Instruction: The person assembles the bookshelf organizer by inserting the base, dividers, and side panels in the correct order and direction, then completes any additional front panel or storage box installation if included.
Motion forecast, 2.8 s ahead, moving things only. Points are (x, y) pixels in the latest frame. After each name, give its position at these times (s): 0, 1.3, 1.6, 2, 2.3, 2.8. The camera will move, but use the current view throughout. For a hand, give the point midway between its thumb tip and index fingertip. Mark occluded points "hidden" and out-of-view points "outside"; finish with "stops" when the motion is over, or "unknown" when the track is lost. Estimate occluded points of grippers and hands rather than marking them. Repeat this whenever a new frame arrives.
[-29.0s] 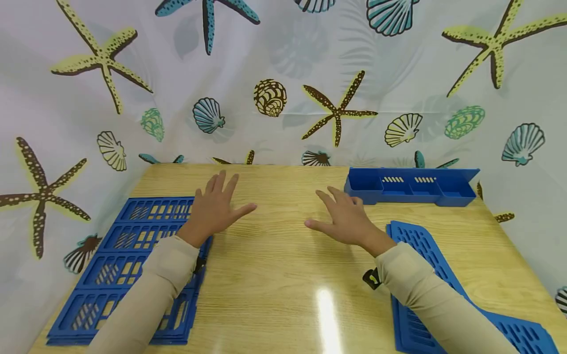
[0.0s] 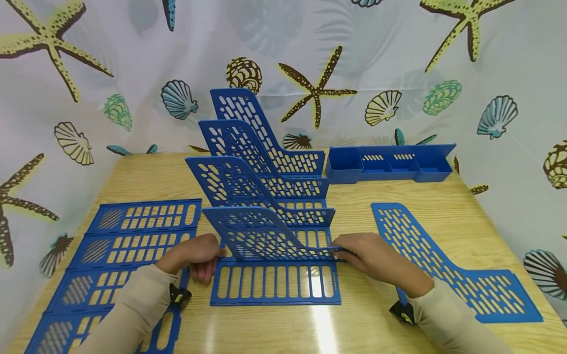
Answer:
blue slotted base panel: (275, 234) (275, 234) (275, 234) (275, 233) (270, 220) (268, 215)
blue L-shaped perforated divider: (264, 240) (239, 231) stops
blue L-shaped perforated divider: (431, 270) (431, 270) (423, 267) (419, 265) (404, 239) (410, 251)
left hand: (225, 258) (222, 257) (229, 255) (235, 240) (230, 231) (233, 233)

